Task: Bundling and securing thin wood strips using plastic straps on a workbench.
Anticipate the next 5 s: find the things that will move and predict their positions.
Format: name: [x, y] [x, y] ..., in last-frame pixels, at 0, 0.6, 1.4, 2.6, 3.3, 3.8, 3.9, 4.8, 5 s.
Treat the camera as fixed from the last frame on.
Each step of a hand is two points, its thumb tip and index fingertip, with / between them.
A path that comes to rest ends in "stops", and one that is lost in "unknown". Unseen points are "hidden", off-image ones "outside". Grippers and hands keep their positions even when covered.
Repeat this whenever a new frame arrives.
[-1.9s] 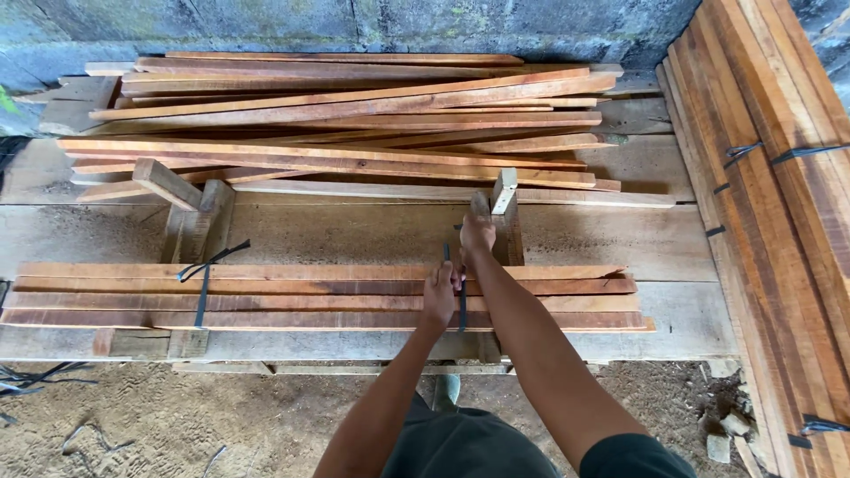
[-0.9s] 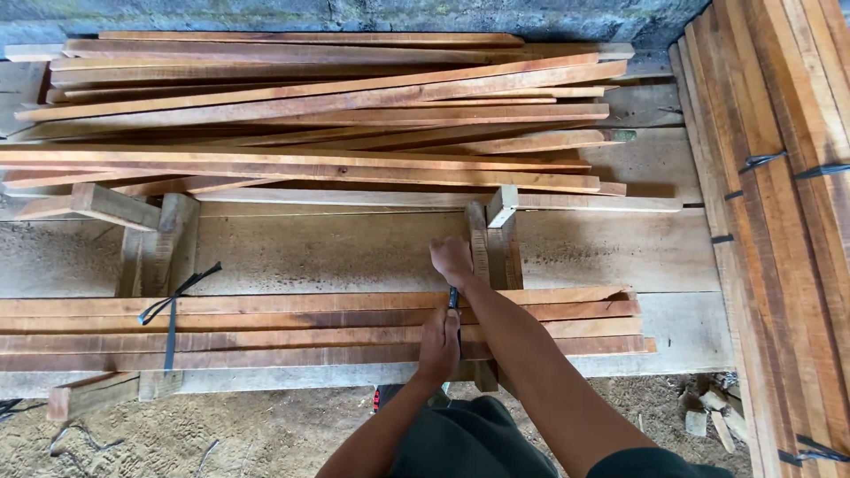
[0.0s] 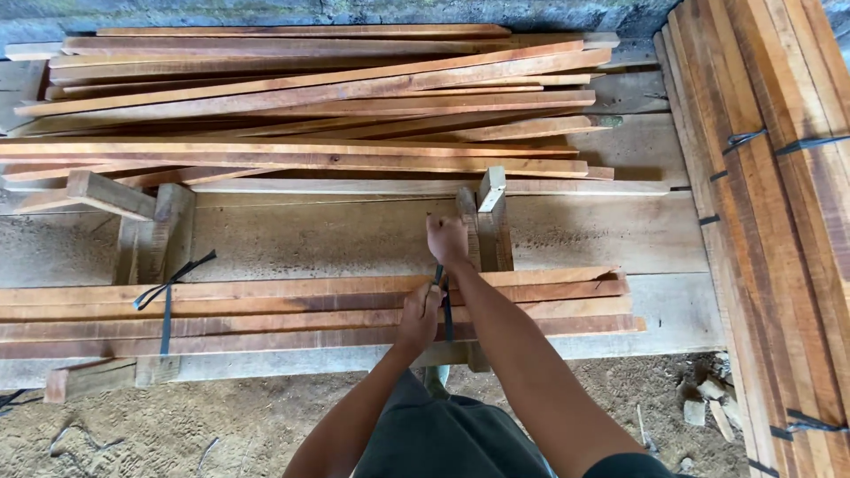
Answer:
left hand: [432, 281]/[436, 310] [438, 287]/[433, 303] [432, 284]/[440, 306] [428, 276]/[429, 304] [429, 276]/[430, 297] [436, 285]/[429, 310] [437, 281]/[430, 306] [440, 261]/[440, 257] [436, 246]/[436, 262]
right hand: [433, 218]/[438, 239] [425, 221]/[428, 241] [418, 227]/[428, 246] [422, 227]/[429, 243] [429, 219]/[435, 238] [421, 226]/[429, 243] [420, 225]/[428, 243] [472, 250]/[471, 261] [464, 275]/[468, 277]

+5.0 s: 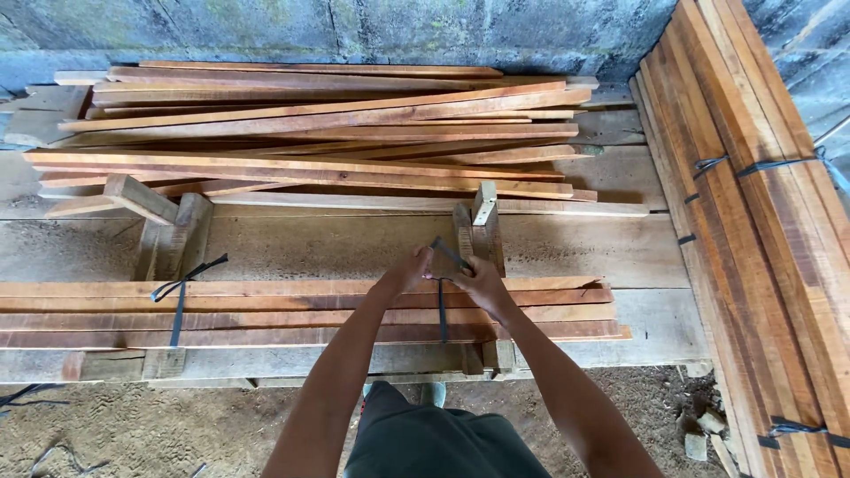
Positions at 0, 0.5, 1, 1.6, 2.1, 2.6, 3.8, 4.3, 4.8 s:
left hand: [431, 252]/[430, 268] [424, 238]/[427, 253] [430, 270]/[429, 280] [434, 262]/[437, 275] [445, 272]/[444, 260] [446, 270]/[441, 269] [441, 275]/[430, 264] [415, 266]/[398, 264] [440, 274]/[437, 273]
right hand: [456, 279]/[460, 281] [449, 286]/[445, 290] [445, 291]/[443, 289] [462, 281]/[454, 284] [461, 263]/[455, 275] [433, 236]/[428, 225] [445, 277]/[439, 268] [470, 269]/[465, 262] [451, 278]/[453, 275]

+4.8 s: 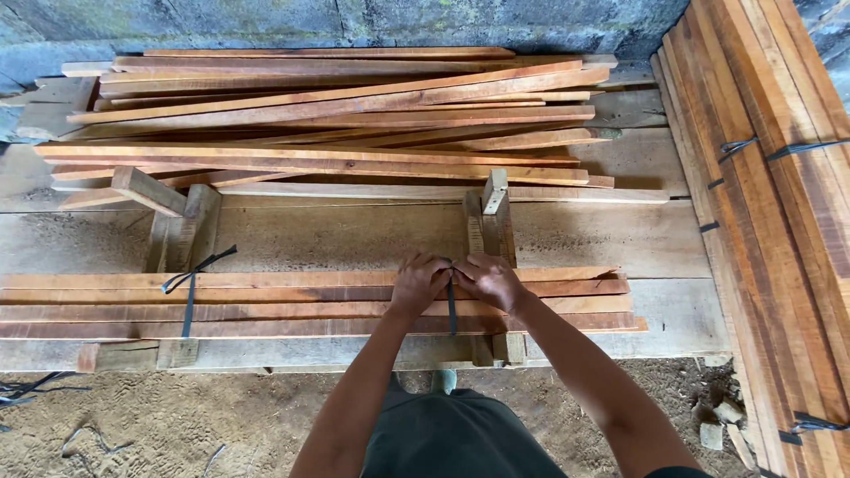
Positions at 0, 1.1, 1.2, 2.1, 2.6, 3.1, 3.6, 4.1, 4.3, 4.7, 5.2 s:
black plastic strap: [450, 281] [452, 276] [452, 276] [451, 275] [452, 276] [450, 278] [463, 279] [461, 277] [459, 276] [457, 274] [461, 262]
left hand: [451, 270]/[448, 269] [456, 271]/[446, 270] [455, 270]/[446, 273] [443, 273]/[441, 278] [445, 268]/[442, 278] [445, 268]/[437, 286] [409, 272]/[413, 265] [273, 300]/[268, 272] [255, 321]/[245, 282] [240, 323]/[260, 283] [244, 305]/[269, 269]
right hand: [462, 273]/[464, 270] [454, 266]/[457, 270] [453, 265]/[457, 269] [454, 259]/[457, 255] [448, 237]/[462, 241] [452, 235]/[453, 236] [455, 233]/[464, 237] [428, 281]/[442, 255] [422, 311]/[439, 273] [451, 323]/[441, 284] [470, 315]/[451, 269]

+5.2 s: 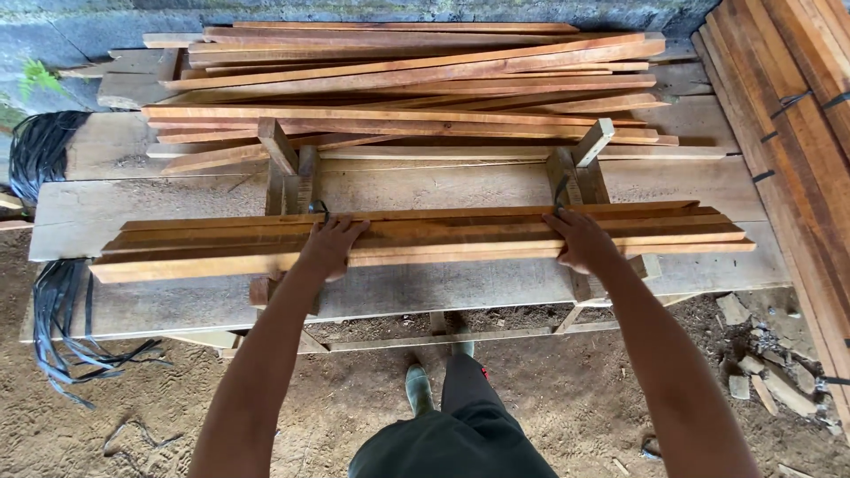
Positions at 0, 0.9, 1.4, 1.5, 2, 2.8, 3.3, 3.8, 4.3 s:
bundle of thin wood strips: [425, 239] [429, 196] [434, 201] [435, 199] [435, 203] [436, 206] [432, 199] [443, 200] [448, 203]
black plastic strap: [559, 202] [571, 196] [578, 193] [579, 191] [583, 193] [573, 198] [556, 196] stops
left hand: [345, 259]/[368, 223] [347, 213]/[325, 174] [405, 215]/[402, 182] [403, 215]/[402, 182] [414, 216]/[408, 187] [444, 224]/[442, 190] [516, 215]/[510, 181] [552, 212]/[551, 182] [560, 212]/[557, 182]
right hand: [560, 256]/[541, 214] [546, 211]/[567, 162] [467, 216]/[473, 180] [465, 214]/[472, 181] [467, 213]/[475, 182] [626, 213]/[634, 187] [624, 209]/[630, 184] [628, 210]/[631, 185] [632, 211]/[634, 184]

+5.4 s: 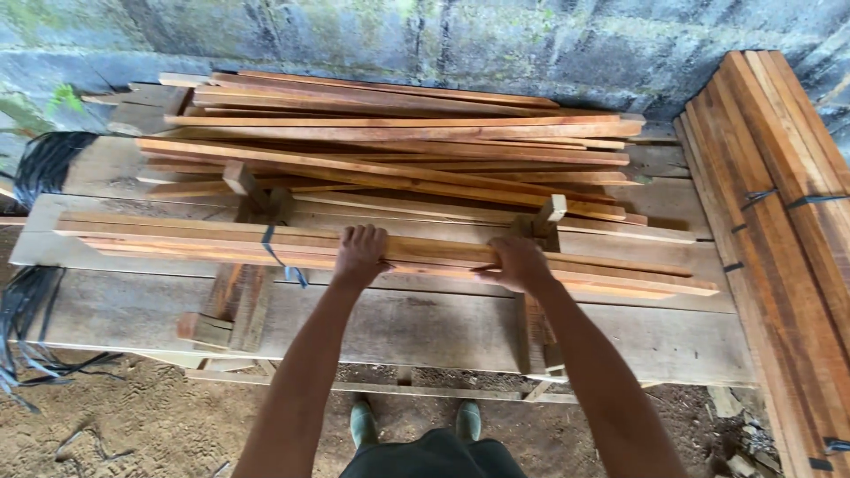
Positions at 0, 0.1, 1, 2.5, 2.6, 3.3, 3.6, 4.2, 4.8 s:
bundle of thin wood strips: [382, 254] [385, 254] [388, 258] [389, 256] [386, 257] [356, 259] stops
black plastic strap: [521, 262] [522, 261] [523, 263] [496, 259] [491, 260] [444, 259] stops
left hand: [384, 272]/[379, 240] [386, 273]/[381, 240] [343, 272]/[331, 238] [243, 258]/[241, 223] [218, 256]/[212, 221] [188, 256]/[176, 223] [104, 221]/[113, 221] [60, 208]/[100, 215] [70, 213]/[96, 214]
right hand: [477, 280]/[489, 249] [445, 277]/[459, 248] [426, 280]/[442, 247] [330, 270]/[341, 238] [327, 270]/[340, 239] [314, 269]/[330, 243] [298, 269]/[319, 237] [216, 254]/[253, 236] [214, 256]/[252, 236]

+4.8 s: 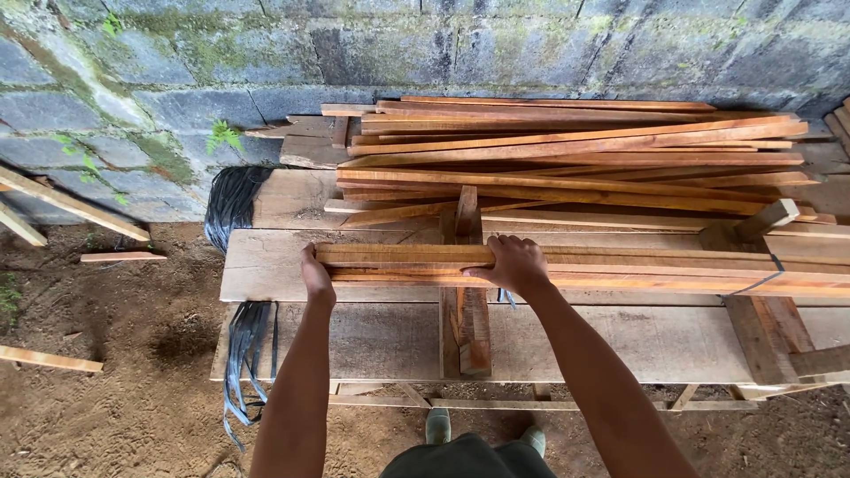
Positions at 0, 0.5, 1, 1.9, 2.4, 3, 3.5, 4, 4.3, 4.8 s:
bundle of thin wood strips: [631, 270] [628, 268] [628, 268] [630, 273] [642, 276] [626, 269] [633, 270] [633, 272] [638, 292] [615, 276]
black plastic strap: [778, 270] [778, 266] [774, 266] [784, 276] [803, 277] [783, 264] [785, 268] [787, 270] [796, 278] [756, 274]
left hand: [311, 242]/[319, 241] [313, 248]/[323, 247] [315, 246]/[324, 247] [483, 278]/[462, 246] [512, 288]/[483, 255] [582, 284]/[573, 253] [581, 286]/[564, 257] [586, 290]/[562, 258] [596, 307]/[566, 273] [573, 269]/[558, 245]
right hand: [469, 276]/[495, 254] [469, 278]/[494, 255] [470, 277]/[495, 253] [504, 283]/[509, 243] [662, 293]/[674, 258] [684, 286]/[686, 253] [687, 291]/[711, 261] [689, 290]/[704, 263] [698, 303]/[706, 276] [674, 276]/[679, 245]

